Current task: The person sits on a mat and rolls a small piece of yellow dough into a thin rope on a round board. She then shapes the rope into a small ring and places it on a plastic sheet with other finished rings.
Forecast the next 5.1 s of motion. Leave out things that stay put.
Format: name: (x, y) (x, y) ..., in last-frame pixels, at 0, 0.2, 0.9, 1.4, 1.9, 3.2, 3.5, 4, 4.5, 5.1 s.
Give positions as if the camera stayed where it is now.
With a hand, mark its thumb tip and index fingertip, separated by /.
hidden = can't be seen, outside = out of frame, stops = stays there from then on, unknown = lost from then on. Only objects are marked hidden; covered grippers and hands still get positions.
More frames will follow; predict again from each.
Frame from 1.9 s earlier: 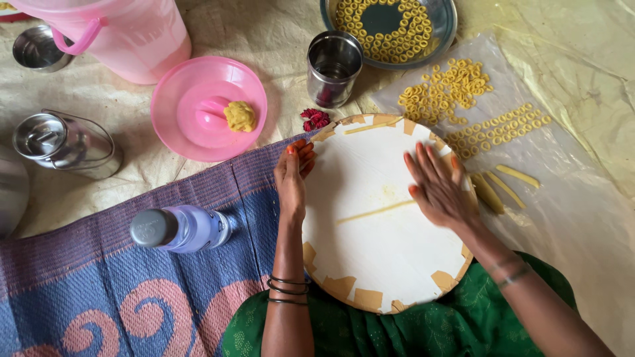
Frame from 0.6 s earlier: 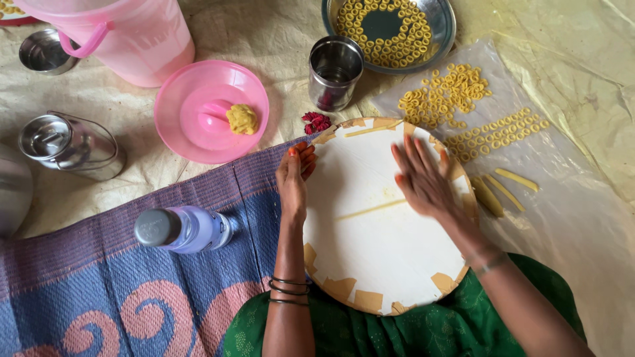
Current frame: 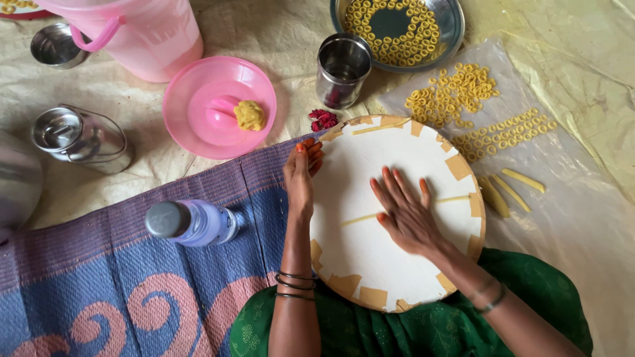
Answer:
thin yellow dough rope: (405, 208) (406, 207) (405, 206) (396, 184) (406, 211) (387, 182) (393, 206) (387, 190) (400, 206) (398, 203)
left hand: (298, 146)/(313, 139) (298, 147)/(314, 140) (299, 146)/(314, 139) (294, 146)/(309, 137) (293, 146)/(310, 137) (276, 143)/(293, 133) (275, 142)/(292, 133) (270, 144)/(287, 134) (267, 146)/(284, 137) (291, 158)/(302, 155)
right hand: (377, 213)/(374, 179) (378, 208)/(376, 176) (376, 209)/(374, 176) (341, 151)/(344, 120) (355, 228)/(352, 190) (319, 157)/(320, 123) (326, 221)/(319, 188) (311, 169)/(313, 136) (351, 200)/(351, 168) (356, 214)/(355, 208)

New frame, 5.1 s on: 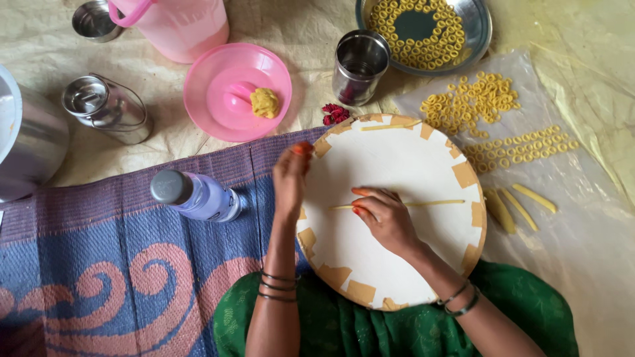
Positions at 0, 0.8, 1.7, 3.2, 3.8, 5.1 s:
thin yellow dough rope: (399, 203) (401, 193) (398, 190) (404, 199) stops
left hand: (300, 148)/(312, 146) (371, 175)/(382, 177) (381, 175)/(389, 169) (372, 168)/(377, 162) (372, 169)/(376, 163) (370, 171)/(371, 165)
right hand: (356, 209)/(356, 203) (398, 178)/(389, 174) (390, 189)/(383, 188) (387, 189)/(386, 178) stops

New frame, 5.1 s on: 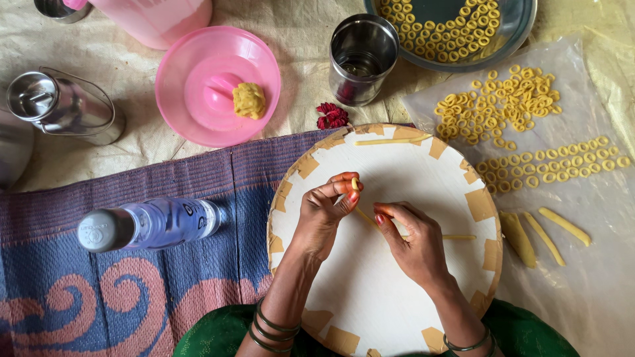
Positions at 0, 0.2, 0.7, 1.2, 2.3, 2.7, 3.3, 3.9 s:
thin yellow dough rope: (402, 237) (402, 237) (399, 235) (399, 234) (401, 234) (409, 213) (403, 213) (391, 216)
small yellow dough ring: (354, 184) (354, 185) (356, 181) (388, 205) (435, 171) stops
left hand: (359, 197)/(360, 190) (360, 198)/(360, 191) (356, 191)/(361, 183) (377, 209)/(380, 199) (348, 181)/(354, 174) (372, 212)/(375, 211) (372, 197)/(389, 194) (384, 212)/(391, 203)
right hand: (380, 218)/(379, 208) (381, 217)/(378, 207) (383, 215)/(381, 204) (392, 211)/(389, 198) (379, 228)/(380, 220) (406, 217)/(403, 210) (397, 217)/(396, 205) (396, 223)/(387, 217)

